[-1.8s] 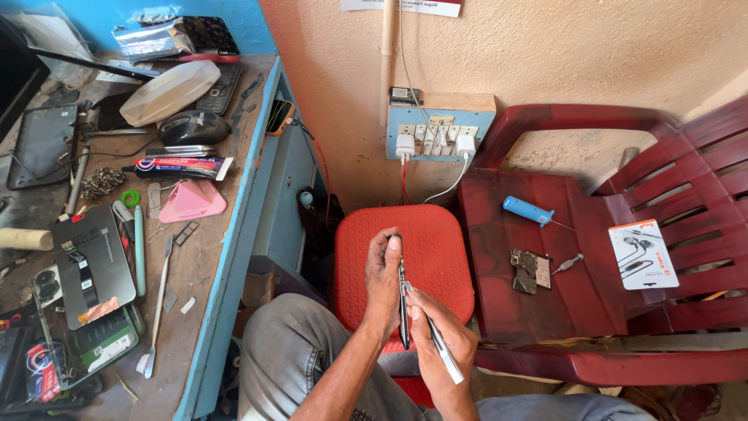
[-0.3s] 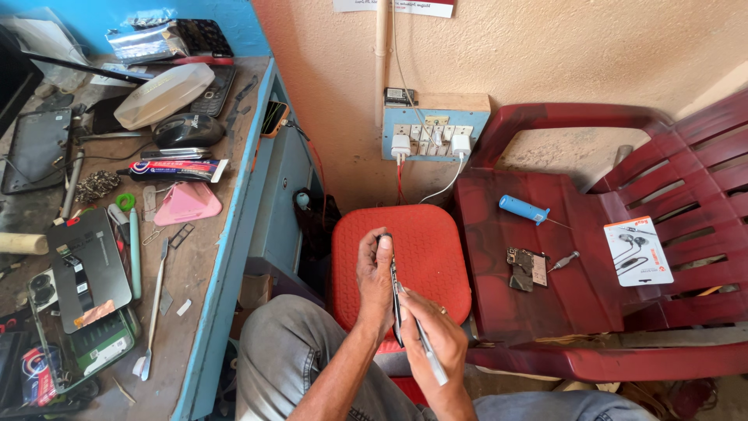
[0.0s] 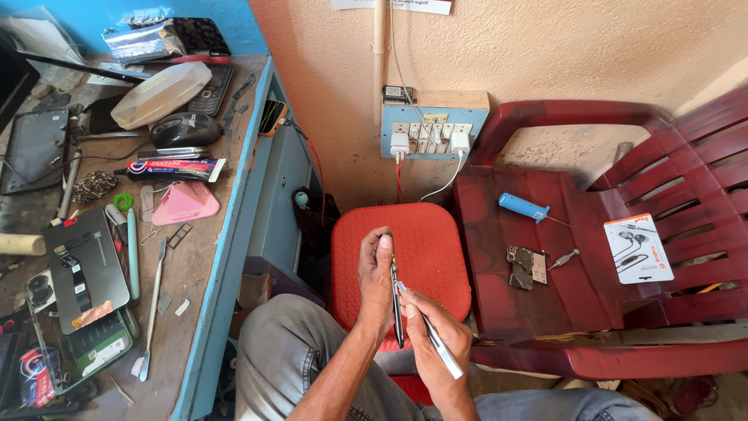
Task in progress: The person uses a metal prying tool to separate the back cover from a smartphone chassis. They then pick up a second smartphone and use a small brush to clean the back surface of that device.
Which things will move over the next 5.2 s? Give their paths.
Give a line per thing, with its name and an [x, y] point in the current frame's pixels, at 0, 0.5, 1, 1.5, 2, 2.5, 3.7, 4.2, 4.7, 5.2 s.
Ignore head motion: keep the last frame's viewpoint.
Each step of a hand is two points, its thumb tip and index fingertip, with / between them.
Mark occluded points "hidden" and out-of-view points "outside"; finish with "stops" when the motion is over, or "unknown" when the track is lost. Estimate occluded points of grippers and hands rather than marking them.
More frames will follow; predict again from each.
silver metal prying tool: [436, 339] [429, 346] [426, 347] [426, 346] [426, 345] [419, 347] [433, 339] [466, 318] [463, 311] [460, 307]
left hand: [387, 240]/[389, 231] [384, 240]/[389, 232] [387, 240]/[390, 232] [381, 237]/[383, 228] [383, 238]/[385, 229] [383, 239]/[383, 230] [383, 238]/[385, 230] [393, 236]/[405, 248] [403, 243]/[421, 242] [407, 243]/[426, 244]
right hand: [408, 308]/[408, 289] [407, 311]/[409, 295] [406, 311]/[409, 295] [404, 313]/[408, 294] [403, 311]/[407, 294] [400, 311]/[405, 293] [406, 307]/[407, 289] [444, 299]/[443, 287] [441, 294]/[434, 283] [438, 291]/[429, 282]

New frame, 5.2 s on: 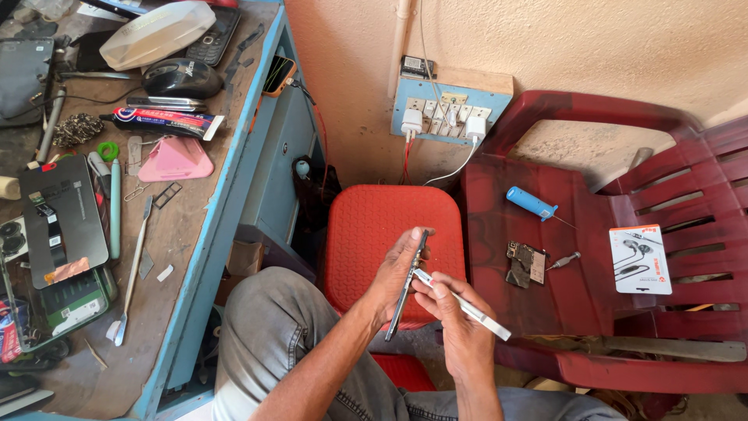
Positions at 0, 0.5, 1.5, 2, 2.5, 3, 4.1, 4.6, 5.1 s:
silver metal prying tool: [463, 305] [469, 305] [476, 297] [480, 286] [484, 285] [473, 315] [449, 323] [443, 330] [422, 337]
left hand: [414, 232]/[433, 235] [421, 235]/[438, 240] [432, 243]/[448, 253] [438, 246]/[450, 265] [440, 245]/[449, 267] [410, 228]/[418, 228] [412, 229]/[417, 228] [413, 231]/[414, 226] [414, 234]/[404, 223]
right hand: [442, 286]/[433, 275] [448, 286]/[438, 276] [445, 286]/[437, 279] [448, 283]/[440, 278] [453, 280]/[443, 275] [451, 289]/[446, 274] [425, 290]/[432, 275] [423, 293]/[431, 278] [413, 302]/[418, 286]

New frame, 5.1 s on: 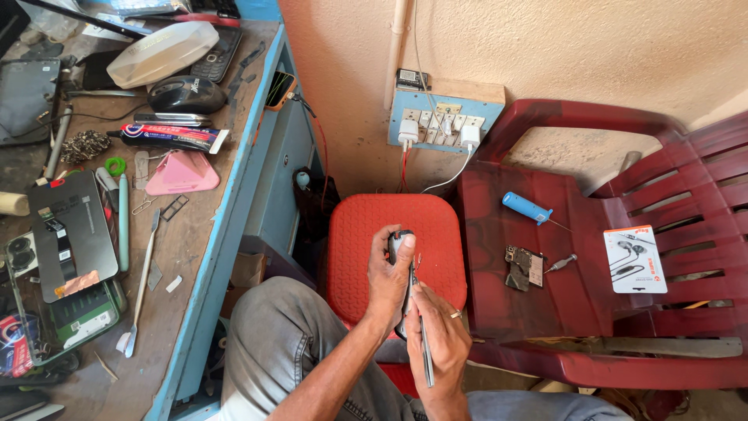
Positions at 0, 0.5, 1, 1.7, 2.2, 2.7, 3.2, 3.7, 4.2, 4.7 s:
silver metal prying tool: [424, 340] [434, 339] [440, 337] [448, 333] [451, 329] [448, 330] [446, 332] [447, 333] [451, 344] [441, 346]
left hand: [412, 239]/[402, 229] [409, 239]/[402, 231] [409, 240]/[404, 231] [410, 240]/[408, 230] [409, 238]/[413, 232] [406, 235]/[413, 232] [408, 235]/[411, 233] [404, 233]/[409, 232] [403, 235]/[420, 234] [405, 238]/[425, 231]
right hand: [414, 306]/[418, 290] [414, 304]/[419, 287] [417, 303]/[423, 286] [420, 302]/[423, 284] [423, 301]/[420, 286] [420, 302]/[422, 284] [419, 299]/[424, 281] [420, 301]/[428, 283] [422, 319]/[423, 299] [411, 323]/[417, 299]

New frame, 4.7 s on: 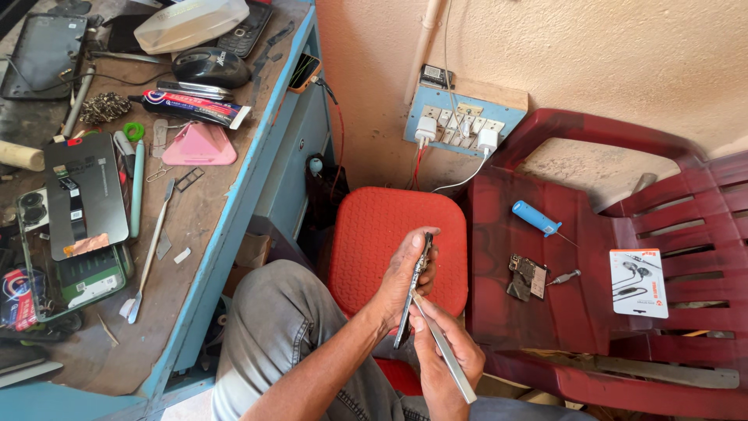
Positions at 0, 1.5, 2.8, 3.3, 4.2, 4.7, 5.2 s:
thin black smartphone chassis: [413, 290] [411, 298] [417, 301] [417, 300] [415, 290] [443, 272] [474, 372]
silver metal prying tool: [445, 349] [449, 348] [462, 345] [456, 350] [469, 344] [484, 344] outside
left hand: [418, 237]/[438, 232] [425, 243]/[438, 239] [442, 254]/[450, 261] [441, 253]/[450, 261] [411, 237]/[425, 246] [417, 251]/[417, 231] [453, 372]/[453, 359]
right hand: [417, 322]/[425, 300] [419, 319]/[424, 299] [431, 321]/[434, 305] [426, 322]/[432, 305] [452, 312]/[441, 300] [469, 307]/[476, 293] [513, 407]/[512, 390]

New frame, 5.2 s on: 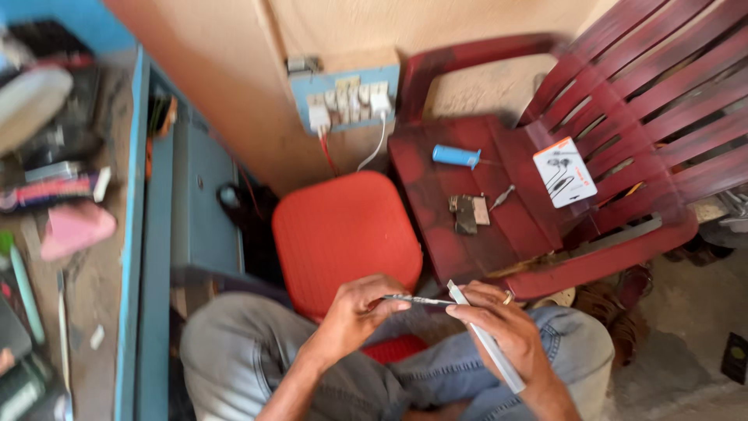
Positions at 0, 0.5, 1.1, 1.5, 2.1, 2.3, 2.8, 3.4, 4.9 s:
thin black smartphone chassis: [421, 301] [323, 326] [249, 323] [248, 312] [250, 318] [254, 318] [254, 323] [252, 324] [256, 337]
silver metal prying tool: [486, 339] [414, 346] [302, 357] [299, 337] [315, 325] [315, 325] [316, 335] [310, 346] [325, 331]
left hand: [406, 308]/[403, 298] [297, 354]/[292, 340] [237, 361]/[229, 341] [233, 339]/[230, 325] [243, 335]/[230, 320] [245, 336]/[236, 322] [245, 338]/[237, 325] [247, 339]/[238, 326] [248, 345]/[246, 332]
right hand: [461, 316]/[451, 302] [393, 326]/[376, 329] [269, 341]/[263, 334] [267, 328]/[263, 321] [278, 323]/[274, 312] [279, 325]/[276, 316] [278, 332]/[276, 322] [272, 340]/[269, 330] [289, 340]/[278, 327]

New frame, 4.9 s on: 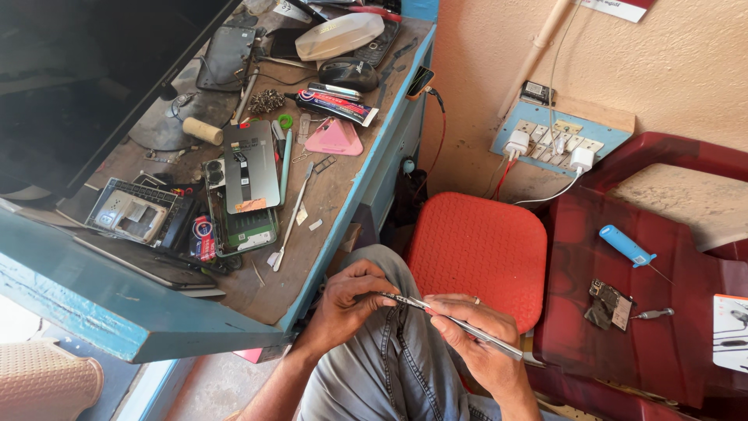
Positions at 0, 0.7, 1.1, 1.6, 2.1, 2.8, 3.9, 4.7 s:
silver metal prying tool: [473, 331] [465, 331] [462, 332] [460, 329] [462, 321] [467, 315] [471, 320] [464, 339]

